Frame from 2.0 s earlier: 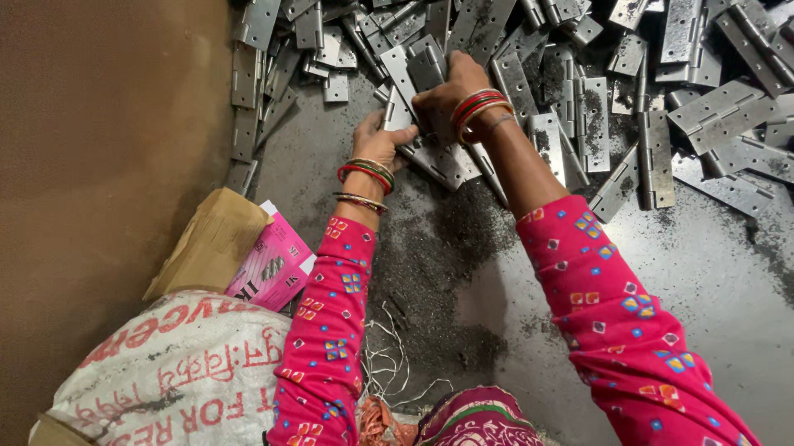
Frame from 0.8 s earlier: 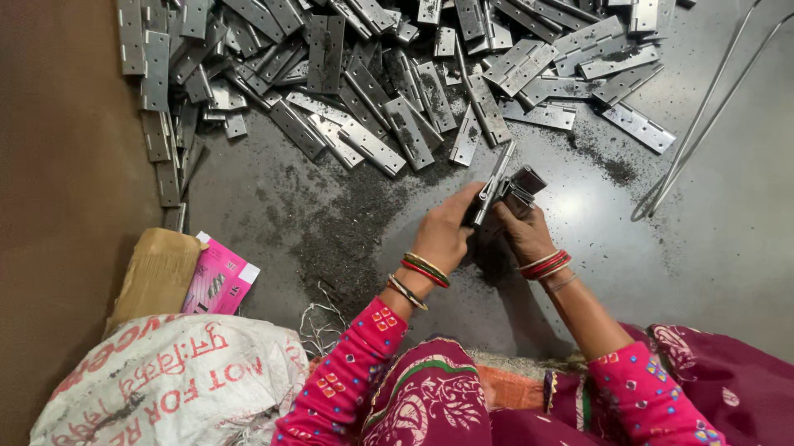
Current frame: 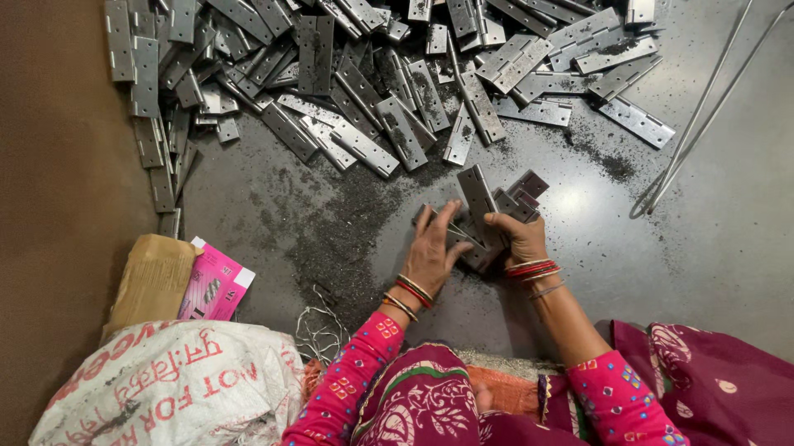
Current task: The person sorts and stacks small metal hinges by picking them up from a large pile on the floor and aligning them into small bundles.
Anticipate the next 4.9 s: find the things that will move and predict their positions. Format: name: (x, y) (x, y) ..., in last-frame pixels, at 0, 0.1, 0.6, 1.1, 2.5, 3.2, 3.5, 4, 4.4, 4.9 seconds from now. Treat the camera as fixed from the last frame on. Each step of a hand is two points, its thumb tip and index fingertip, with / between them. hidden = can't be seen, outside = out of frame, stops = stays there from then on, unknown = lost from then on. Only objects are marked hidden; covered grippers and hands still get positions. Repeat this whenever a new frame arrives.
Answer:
first bundle of metal hinges: (491, 221) (495, 220) (477, 233) (499, 212) (566, 205) outside outside hidden hidden hidden
left hand: (470, 249)/(454, 208) (463, 250)/(445, 213) (425, 207)/(404, 211) (497, 213)/(475, 188) (579, 209)/(536, 192) (640, 278)/(620, 232) (593, 295)/(584, 261) (459, 204)/(437, 186) (319, 128)/(286, 131) (313, 125)/(294, 126)
right hand: (491, 216)/(501, 203) (499, 214)/(509, 202) (489, 232)/(489, 221) (503, 230)/(502, 203) (559, 222)/(553, 209) outside outside (559, 190)/(580, 165) (420, 123)/(451, 90) (404, 131)/(447, 99)

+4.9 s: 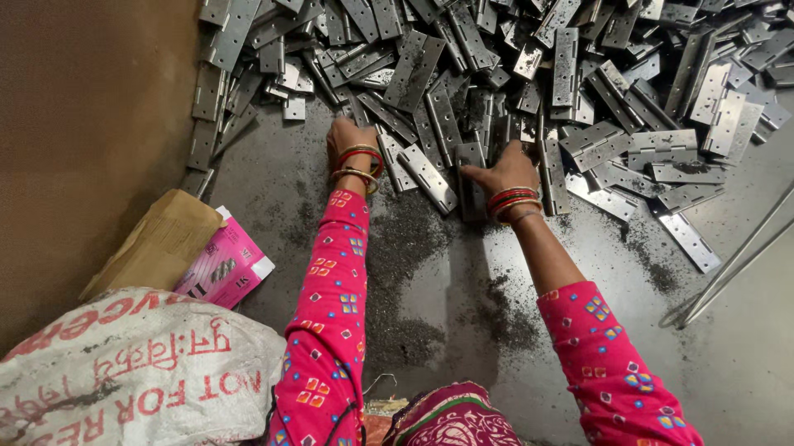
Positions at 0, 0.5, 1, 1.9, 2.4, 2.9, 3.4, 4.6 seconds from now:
second bundle of metal hinges: (471, 167) (460, 155) (421, 137) (422, 186) (558, 194) (526, 273) (598, 283) (616, 322)
left hand: (371, 132)/(350, 126) (414, 158)/(379, 141) (410, 157)/(389, 155) (417, 187)/(411, 176) (531, 252)/(517, 198) (500, 280)/(520, 240) (578, 307)/(611, 251) (596, 327)/(623, 293)
right hand: (461, 171)/(509, 155) (463, 182)/(502, 167) (419, 150)/(457, 120) (423, 182)/(445, 168) (563, 267)/(581, 218) (535, 301)/(543, 273) (590, 324)/(639, 275) (605, 338)/(629, 317)

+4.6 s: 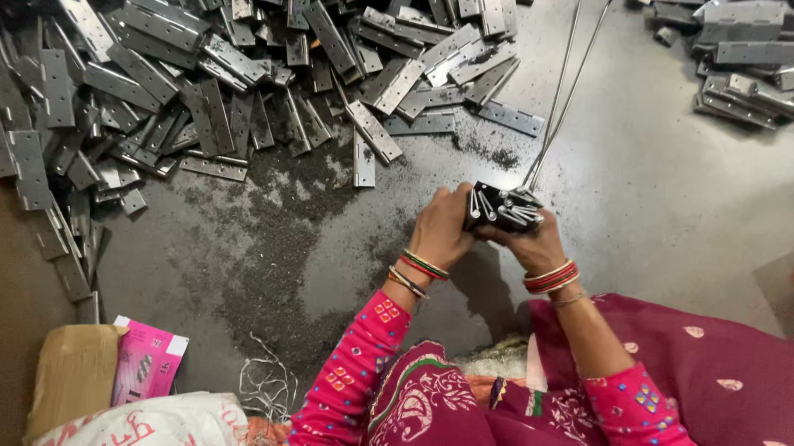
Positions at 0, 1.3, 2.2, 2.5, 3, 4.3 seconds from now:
second bundle of metal hinges: (502, 211) (776, 42) hidden hidden hidden hidden
third bundle of metal hinges: hidden hidden (493, 124) (482, 137) (438, 83) (468, 146)
left hand: (476, 227)/(474, 189) (528, 282)/(521, 235) (392, 142)/(349, 130) (390, 158)/(372, 154) (419, 122)/(392, 87) (432, 184)/(428, 158)
right hand: (483, 231)/(493, 204) outside (488, 139)/(507, 119) (496, 144)/(502, 130) (456, 89)/(456, 50) (490, 143)/(502, 122)

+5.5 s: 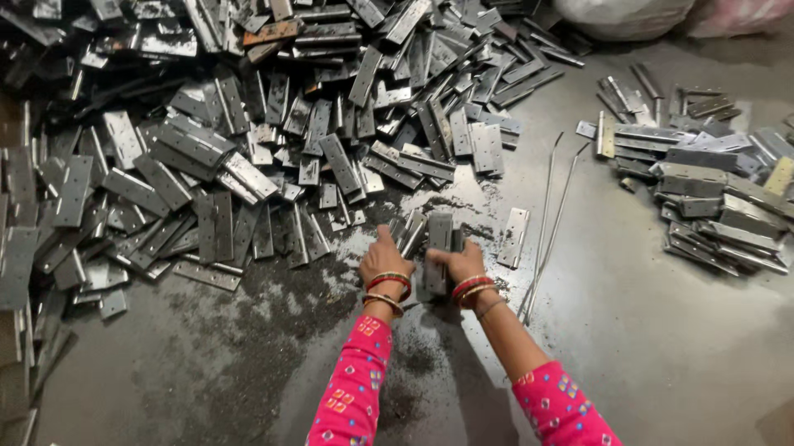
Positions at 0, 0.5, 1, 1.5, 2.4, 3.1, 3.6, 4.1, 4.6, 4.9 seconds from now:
third bundle of metal hinges: (432, 245) (442, 316) (465, 390) (498, 358) (524, 333) (524, 339) (499, 323) (604, 321) (703, 203) hidden
left hand: (411, 264)/(386, 238) (441, 320)/(422, 287) (470, 406)/(451, 337) (477, 379)/(479, 337) (489, 353)/(489, 309) (493, 344)/(506, 308) (481, 349)/(468, 303) (605, 355)/(606, 314) (551, 402)/(557, 384) (528, 427)/(533, 409)
right hand: (431, 253)/(440, 245) (455, 307)/(454, 295) (465, 431)/(478, 340) (480, 393)/(486, 341) (503, 364)/(514, 312) (500, 363)/(508, 318) (491, 330)/(488, 317) (629, 311)/(592, 297) (687, 194)/(679, 200) (496, 235)/(518, 232)

